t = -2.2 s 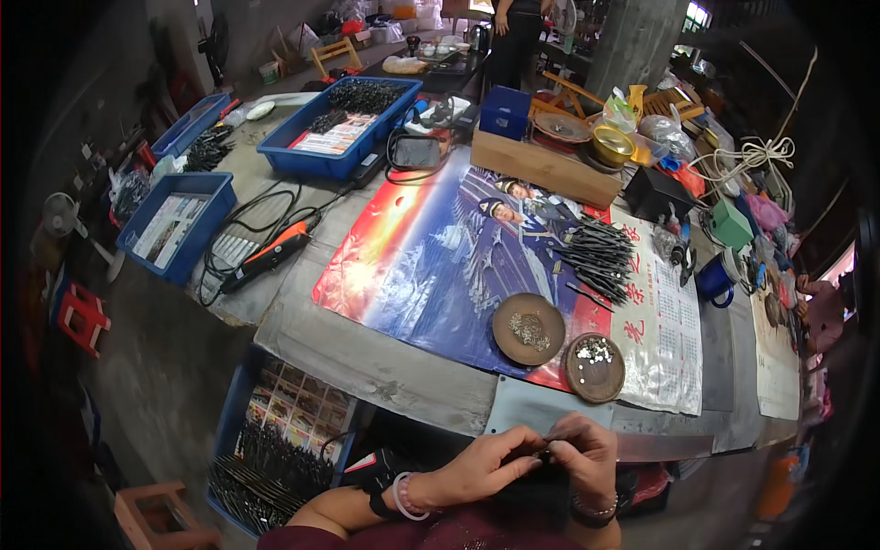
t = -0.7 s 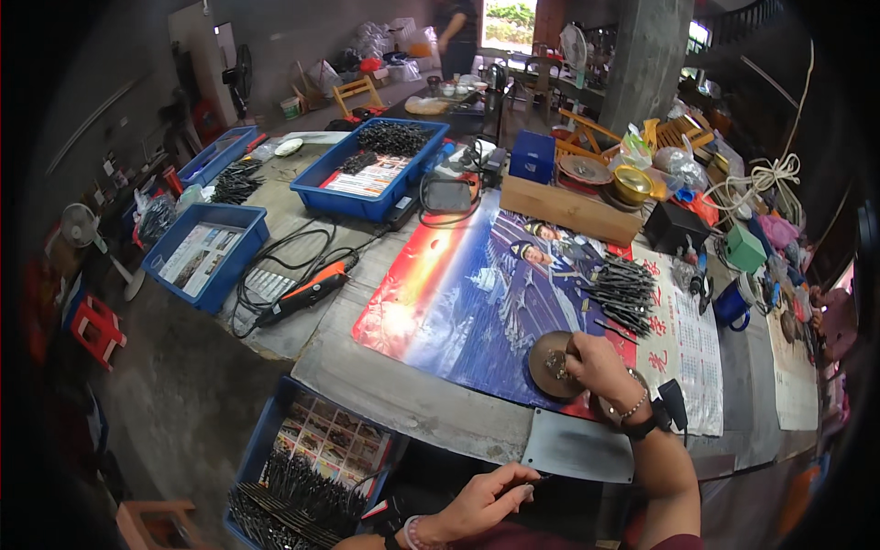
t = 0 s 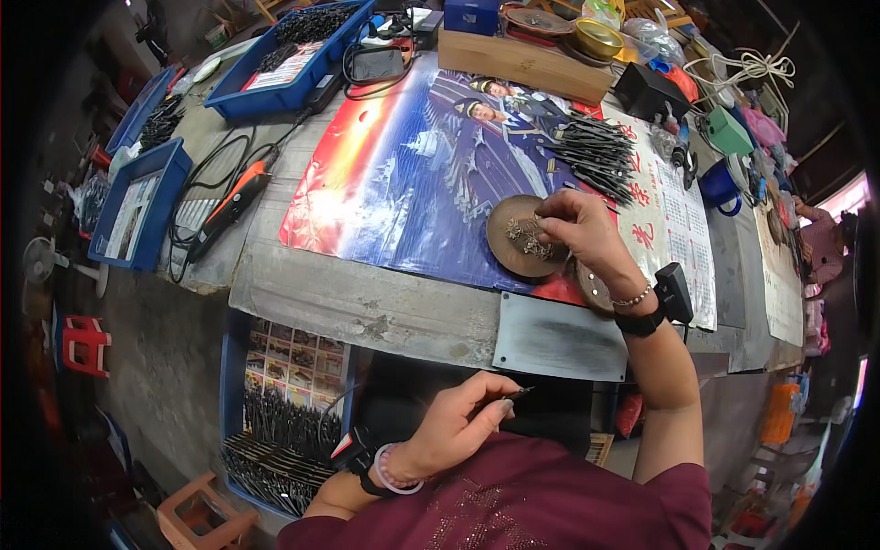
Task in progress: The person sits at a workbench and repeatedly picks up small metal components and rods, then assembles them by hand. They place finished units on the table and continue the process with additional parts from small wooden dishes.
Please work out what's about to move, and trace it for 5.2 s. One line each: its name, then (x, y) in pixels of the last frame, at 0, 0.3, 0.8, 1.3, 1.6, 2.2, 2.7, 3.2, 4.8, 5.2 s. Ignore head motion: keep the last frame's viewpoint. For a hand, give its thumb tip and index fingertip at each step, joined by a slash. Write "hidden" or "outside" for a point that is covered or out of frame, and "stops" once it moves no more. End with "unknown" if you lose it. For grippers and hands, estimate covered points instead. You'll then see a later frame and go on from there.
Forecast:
thin black rod: (514, 395) (513, 392) (513, 391) (520, 408) (523, 410) (523, 427) (525, 414) (527, 400) (483, 405) (486, 396)
tiny metal pin: (538, 219) (536, 210) (531, 317) (526, 405) (529, 407) hidden hidden hidden hidden hidden
left hand: (505, 407)/(515, 388) (503, 404)/(514, 388) (501, 398)/(508, 388) (512, 414)/(510, 401) (515, 418)/(512, 405) (526, 434)/(518, 425) (512, 411)/(517, 397) (521, 409)/(523, 390) unknown
right hand: (542, 222)/(538, 216) (547, 211)/(537, 210) (537, 315)/(529, 307) (524, 387)/(520, 383) (525, 396)/(521, 389) (533, 429)/(526, 418) (534, 398)/(536, 390) (546, 391)/(551, 390) (511, 408)/(522, 407) (516, 398)/(522, 397)

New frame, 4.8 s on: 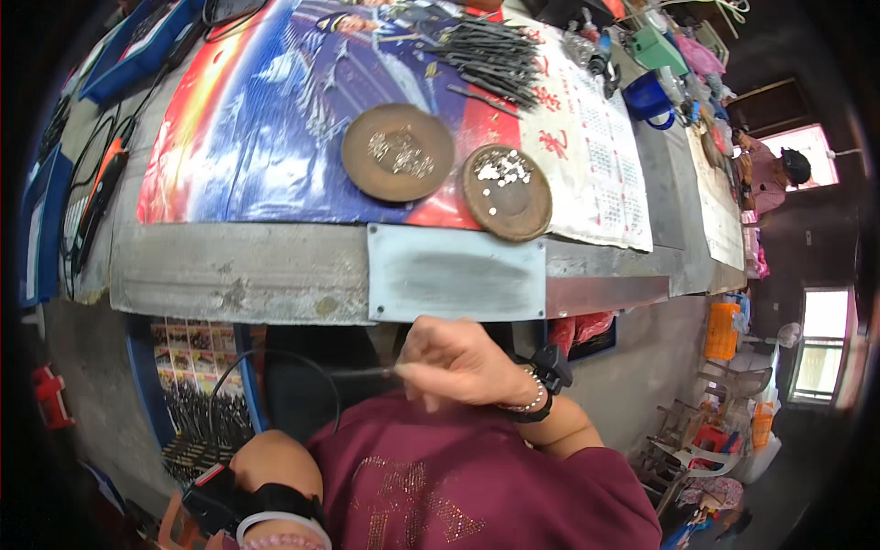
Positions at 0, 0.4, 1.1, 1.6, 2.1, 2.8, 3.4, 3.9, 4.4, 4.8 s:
thin black rod: (369, 371) (373, 358) (393, 358) (377, 377) (379, 368) (381, 370) (367, 373) (380, 349) (454, 344) (460, 361)
right hand: (403, 370)/(418, 366) (409, 356)/(417, 353) (437, 350)/(450, 344) (419, 371)/(427, 368) (423, 365)/(432, 362) (428, 368)/(436, 363) (406, 375)/(418, 368) (431, 353)/(437, 352) (460, 324)/(469, 326) (474, 325)/(478, 328)

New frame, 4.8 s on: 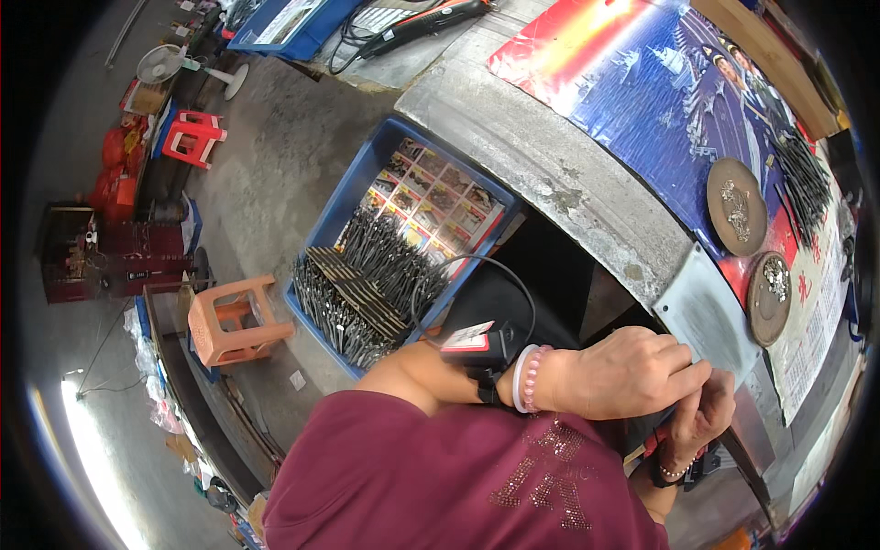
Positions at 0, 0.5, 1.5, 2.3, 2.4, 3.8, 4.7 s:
thin black rod: (683, 390) (676, 409) (686, 371) (675, 335) (675, 335) (661, 327) (670, 324)
left hand: (675, 389)/(702, 363) (656, 400)/(694, 384) (660, 369)/(692, 358) (664, 338)/(680, 331) (663, 337)/(679, 331) (651, 330)/(668, 323) (662, 331)/(679, 314)
right hand: (694, 373)/(693, 377) (656, 407)/(673, 398) (736, 360)/(744, 348) (744, 341)/(752, 338) (746, 343)/(753, 340) (740, 265)/(744, 264) (682, 341)/(690, 336)

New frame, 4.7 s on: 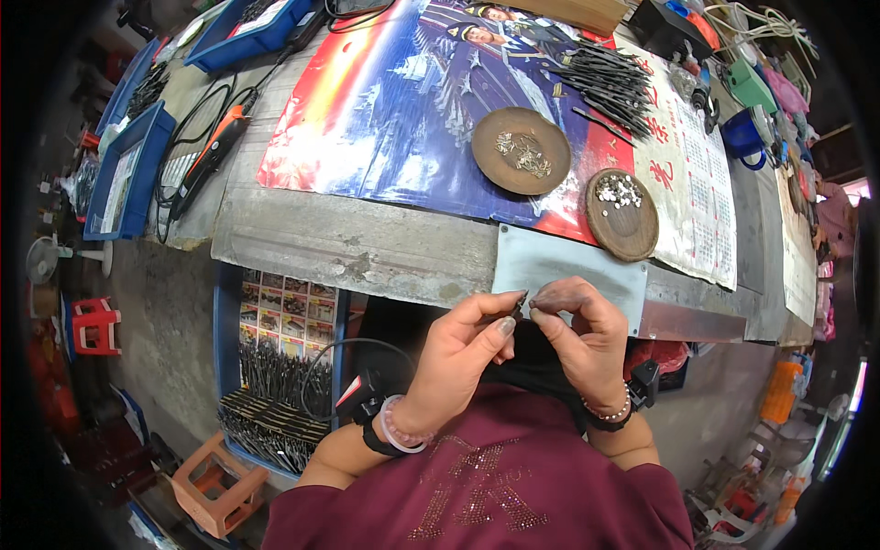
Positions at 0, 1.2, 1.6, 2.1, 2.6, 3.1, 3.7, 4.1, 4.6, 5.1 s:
thin black rod: (514, 311) (542, 352) (522, 336) (510, 326) (477, 325) (468, 312) (514, 342) (504, 339) (515, 336) (538, 347)
tiny silver cap: (532, 305) (548, 346) (528, 332) (513, 327) (482, 321) (472, 309) (519, 341) (506, 336) (522, 329) (537, 323)
left hand: (507, 324)/(520, 296) (527, 364)/(543, 339) (516, 358)/(521, 334) (497, 351)/(506, 325) (474, 349)/(479, 309) (467, 339)/(470, 299) (504, 368)/(516, 327) (491, 356)/(492, 328) (498, 361)/(509, 337) (512, 372)/(529, 344)
right hand: (537, 317)/(542, 309) (541, 350)/(554, 338) (521, 342)/(530, 331) (486, 332)/(499, 337) (465, 153)/(492, 97) (531, 171)/(545, 132) (548, 253)/(609, 203) (526, 299)/(578, 246) (505, 350)/(512, 356) (536, 362)/(545, 372)

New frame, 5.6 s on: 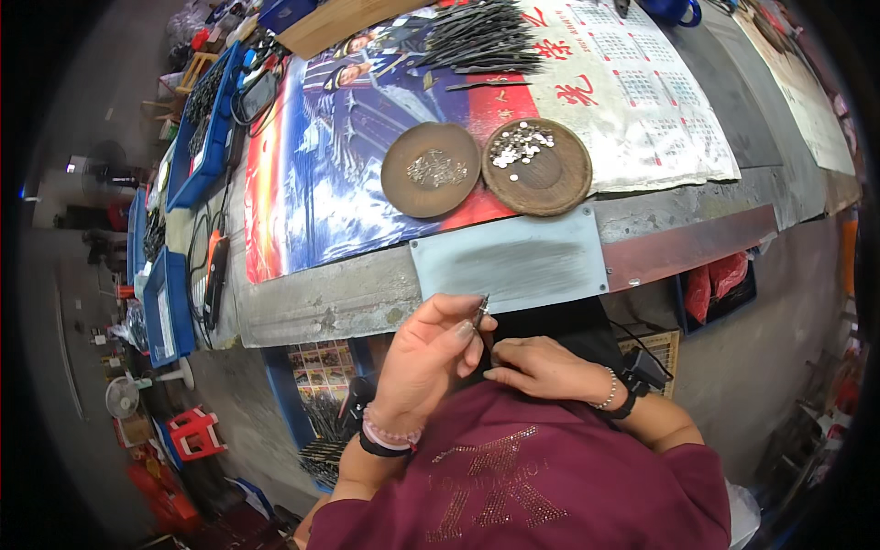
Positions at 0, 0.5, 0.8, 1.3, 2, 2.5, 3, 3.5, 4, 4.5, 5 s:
thin black rod: (478, 316) (567, 256) (554, 257) hidden hidden (484, 261) (508, 320) (493, 329) (478, 338) (483, 350) (482, 351)
tiny silver cap: (481, 311) hidden hidden hidden hidden hidden (509, 321) (501, 331) (492, 340) (484, 349) (483, 353)
left hand: (466, 326)/(475, 295) (536, 266)/(564, 253) (509, 272)/(549, 258) (477, 279)/(512, 259) (508, 275)/(540, 253) (454, 282)/(478, 264) (490, 350)/(502, 310) (493, 353)/(493, 321) (473, 367)/(470, 341) (476, 377)/(472, 344) (475, 372)/(469, 352)
right hand: (493, 378)/(505, 368) (482, 356)/(489, 358) (478, 351)/(477, 339) (474, 353)/(477, 355) (474, 361)/(480, 359) (489, 378)/(494, 368) (501, 329)/(517, 320) (509, 314)/(523, 321) (476, 332)/(485, 339) (480, 350)/(481, 347) (479, 356)/(479, 352)

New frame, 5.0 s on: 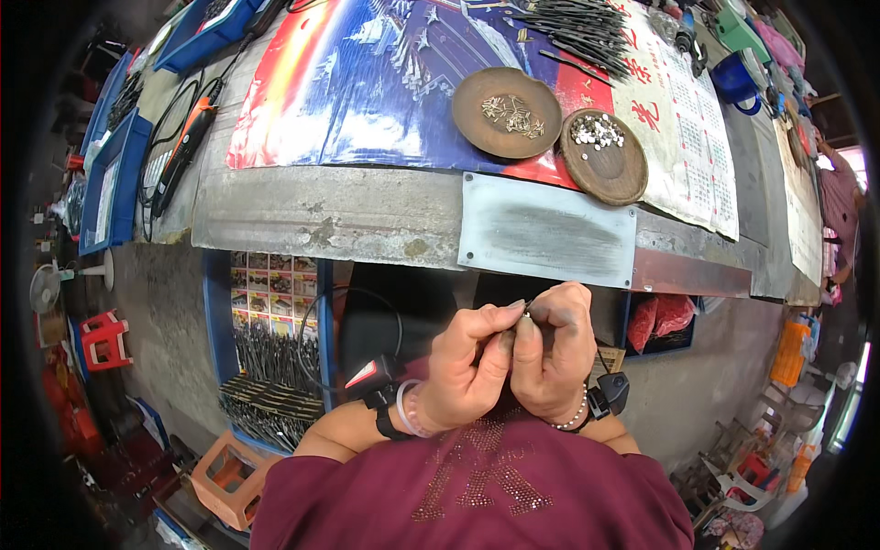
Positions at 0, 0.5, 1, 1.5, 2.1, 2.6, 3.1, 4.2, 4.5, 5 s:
thin black rod: (525, 311) (523, 307) (516, 300) (516, 297) (515, 289) hidden hidden (282, 109) stops
thin black rod: (576, 67) (576, 67) (576, 67) (576, 67) (576, 67) (576, 67) (579, 84) (534, 282) (512, 295) (470, 321)
tiny silver cap: (527, 313) (525, 309) (514, 309) (518, 310) (526, 286) hidden hidden hidden hidden hidden
left hand: (507, 333)/(513, 309) (506, 329)/(511, 305) (512, 324)/(514, 279) (506, 326)/(517, 277) (506, 309)/(516, 254) (383, 85)/(381, 65) (552, 78)/(549, 66) (541, 302)/(553, 258) (526, 320)/(543, 291) (471, 333)/(482, 305)
right hand: (517, 316)/(527, 311) (514, 313)/(529, 308) (543, 302)/(528, 295) (542, 286)/(525, 288) (572, 273)/(541, 278) (601, 267)/(602, 265) (581, 259)/(589, 255) (546, 287)/(539, 265) (614, 258)/(607, 256) (530, 126)/(537, 113)

